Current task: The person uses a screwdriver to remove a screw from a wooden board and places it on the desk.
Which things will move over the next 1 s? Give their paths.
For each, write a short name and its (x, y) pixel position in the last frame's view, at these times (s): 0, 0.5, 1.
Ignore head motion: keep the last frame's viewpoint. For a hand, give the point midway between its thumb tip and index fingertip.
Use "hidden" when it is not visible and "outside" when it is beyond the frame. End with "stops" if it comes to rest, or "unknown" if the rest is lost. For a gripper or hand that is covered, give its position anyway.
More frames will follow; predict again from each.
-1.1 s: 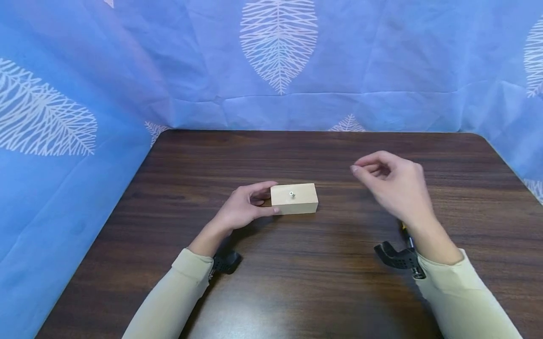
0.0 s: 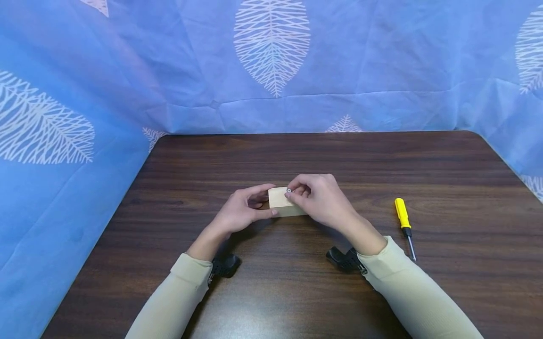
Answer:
small silver screw: (288, 192) (342, 185) (354, 213)
right hand: (294, 194) (347, 186) (361, 213)

